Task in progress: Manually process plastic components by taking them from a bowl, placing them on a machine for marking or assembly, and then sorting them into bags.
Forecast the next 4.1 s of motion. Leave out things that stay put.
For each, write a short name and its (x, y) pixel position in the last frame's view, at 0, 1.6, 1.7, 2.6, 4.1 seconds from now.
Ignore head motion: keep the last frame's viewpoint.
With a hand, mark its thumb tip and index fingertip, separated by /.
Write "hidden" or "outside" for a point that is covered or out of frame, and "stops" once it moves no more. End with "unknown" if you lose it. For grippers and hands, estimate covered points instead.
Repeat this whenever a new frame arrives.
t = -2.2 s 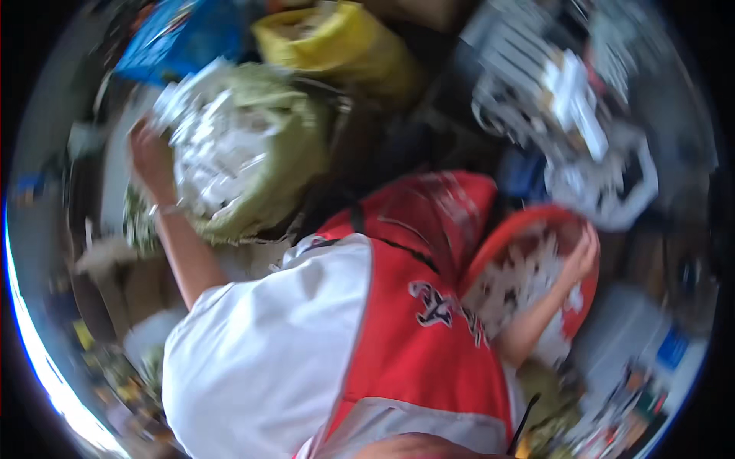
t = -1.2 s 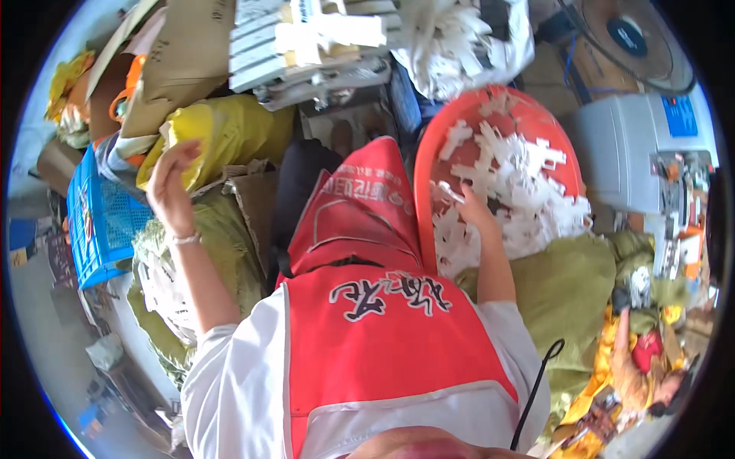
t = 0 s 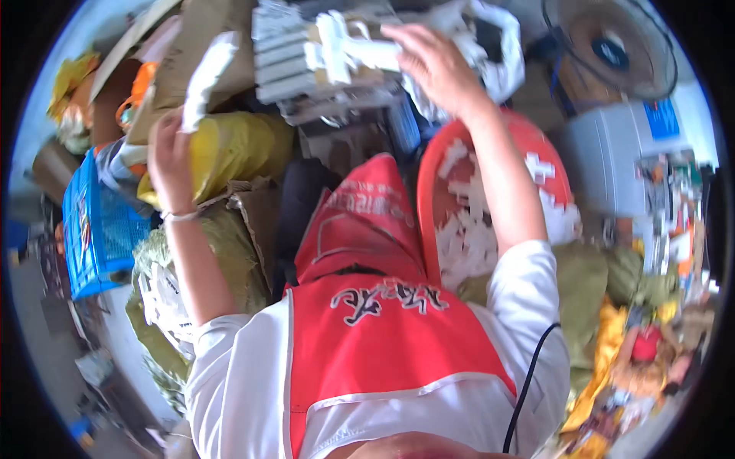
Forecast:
white plastic toy gun shell: (350, 49) (339, 47) (339, 47) (154, 146) hidden
white plastic toy gun shell: hidden (488, 171) (489, 168) (339, 57) (339, 57)
left hand: (186, 126)/(182, 115) (298, 72)/(291, 45) (304, 69)/(297, 42) (144, 197)/(139, 184) (227, 108)/(235, 96)
right hand: (396, 55)/(389, 36) (501, 187)/(491, 181) (505, 183)/(494, 177) (446, 77)/(441, 59) (495, 188)/(496, 173)

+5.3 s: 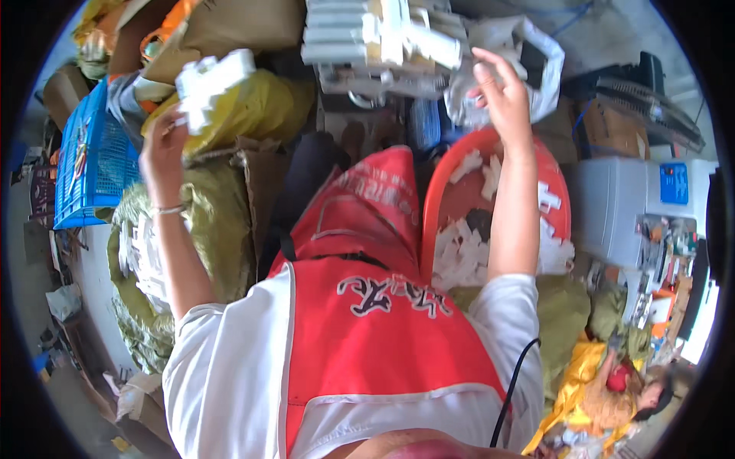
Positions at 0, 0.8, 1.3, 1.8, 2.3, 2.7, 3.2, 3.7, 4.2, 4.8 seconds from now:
white plastic toy gun shell: (410, 36) (410, 36) (410, 36) (409, 35) (352, 12) (158, 131) hidden hidden hidden hidden
white plastic toy gun shell: hidden hidden (495, 187) (490, 160) (460, 35) (403, 36) stops
left hand: (175, 131)/(171, 118) (120, 221)/(123, 214) (289, 44)/(295, 31) (364, 40)/(358, 9) (300, 40)/(291, 23) (143, 171)/(136, 162) (110, 257)/(111, 246) (170, 149)/(176, 146) (169, 163)/(177, 156) (210, 134)/(219, 128)
right hand: (474, 70)/(472, 57) (457, 168)/(472, 159) (502, 202)/(493, 194) (497, 183)/(490, 169) (478, 75)/(483, 49) (459, 47)/(452, 30) (537, 178)/(533, 170) (466, 238)/(471, 226) (468, 193)/(476, 184) (450, 200)/(452, 197)

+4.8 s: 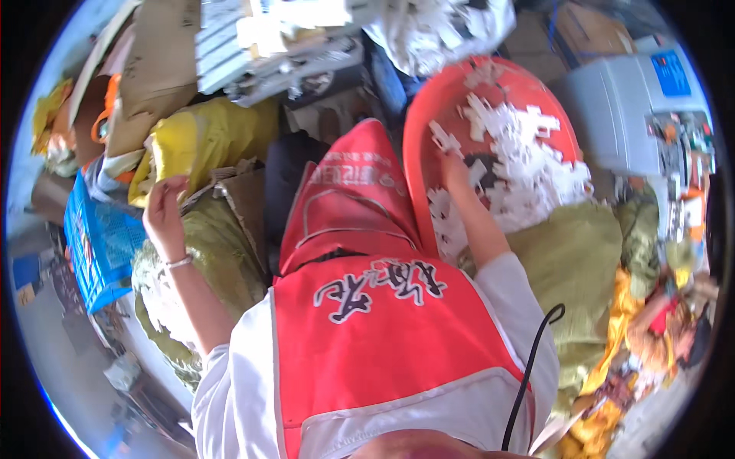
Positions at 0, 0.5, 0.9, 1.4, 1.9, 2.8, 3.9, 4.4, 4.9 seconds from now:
white plastic toy gun shell: (287, 22) (275, 19) outside (152, 131) hidden hidden hidden hidden hidden
white plastic toy gun shell: (446, 141) (458, 155) (436, 19) (308, 18) (288, 20) (252, 27) outside (169, 104) (133, 178)
white plastic toy gun shell: hidden hidden hidden hidden hidden (443, 140) (437, 21) (292, 20) (292, 19)
left hand: (169, 189)/(175, 181) (234, 54)/(229, 32) (207, 40)/(199, 36) (145, 175)/(139, 171) (119, 306)/(116, 294) (138, 225)/(139, 219) (212, 43)/(206, 29) (142, 157)/(138, 146) (129, 224)/(125, 216)
right hand: (439, 158)/(441, 154) (471, 166)/(474, 153) (457, 55)/(451, 33) (344, 13)/outside (455, 174)/(456, 168) (445, 157)/(453, 147) (458, 60)/(451, 41) (366, 23)/(356, 7) (463, 183)/(472, 175)

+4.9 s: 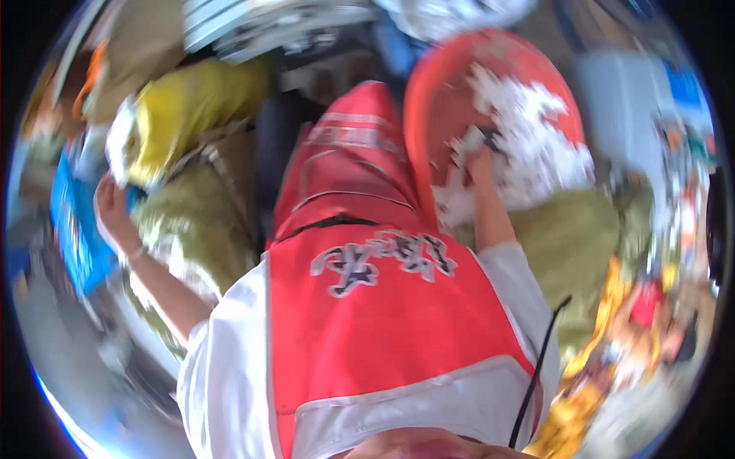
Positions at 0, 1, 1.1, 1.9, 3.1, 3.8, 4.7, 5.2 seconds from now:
white plastic toy gun shell: hidden (482, 165) (483, 166) outside outside stops
left hand: (116, 191)/(111, 182) (141, 106)/(143, 97) (149, 87)/(152, 78) (195, 11)/(189, 0) (146, 296)/(137, 287) (118, 197)/(124, 185) (157, 164)/(164, 161) (182, 136)/(190, 133)
right hand: (466, 152)/(476, 146) (491, 152)/(493, 156) (493, 155)/(495, 160) outside (462, 39)/(455, 30) (562, 139)/(577, 140) (547, 143)/(553, 145) (477, 128)/(481, 123)

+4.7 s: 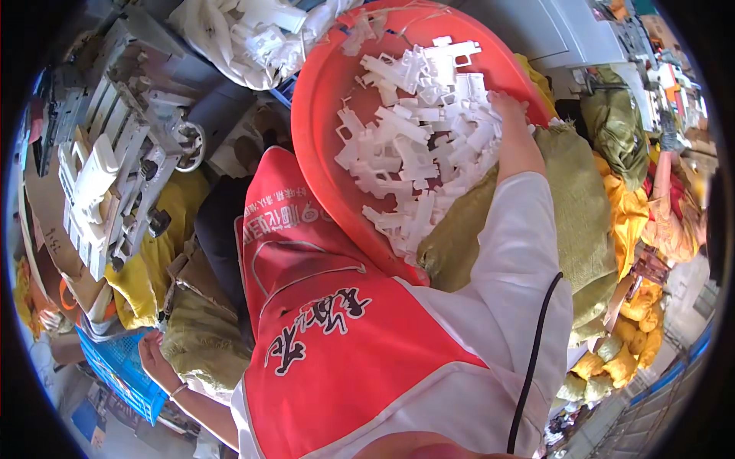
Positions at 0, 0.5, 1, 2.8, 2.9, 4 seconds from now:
white plastic toy gun shell: hidden hidden hidden (389, 47) (366, 36) (91, 182)
left hand: (150, 339)/(153, 333) (151, 312)/(155, 305) (159, 306)/(163, 301) (89, 206)/(72, 195) (88, 211)/(70, 201) (202, 431)/(194, 427)
right hand: (487, 89)/(495, 85) (399, 126)/(402, 115) (396, 98)/(405, 96) (434, 85)/(426, 56) (413, 69)/(407, 37) (306, 85)/(293, 79)

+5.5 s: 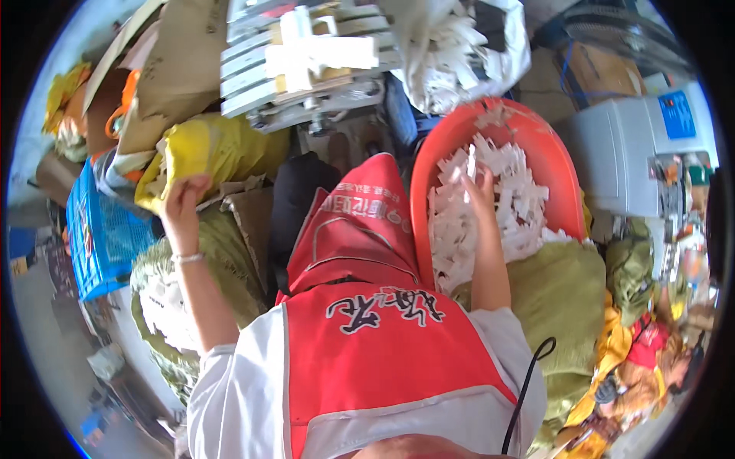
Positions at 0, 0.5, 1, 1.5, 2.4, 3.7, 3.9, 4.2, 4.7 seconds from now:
white plastic toy gun shell: (315, 53) (315, 53) (315, 53) (314, 55) (204, 121) hidden hidden hidden hidden
white plastic toy gun shell: (471, 168) (476, 170) (474, 166) (483, 152) (311, 52) (314, 52) (314, 52) (314, 52) (312, 46)
white plastic toy gun shell: hidden hidden hidden hidden hidden hidden (478, 191) (488, 179) (489, 120)
left hand: (191, 186)/(197, 181) (210, 151)/(218, 151) (209, 128)/(221, 122) (268, 80)/(258, 54) (188, 163)/(178, 155) (138, 318)/(134, 314) (138, 251)/(135, 244) (200, 127)/(199, 117) (282, 65)/(275, 42)
right hand: (465, 176)/(475, 164) (493, 178)/(480, 166) (491, 177)/(479, 165) (490, 173)/(488, 156) (352, 63)/(330, 41) (459, 188)/(475, 183) (465, 189)/(473, 184) (494, 186)/(487, 178) (496, 143)/(488, 121)

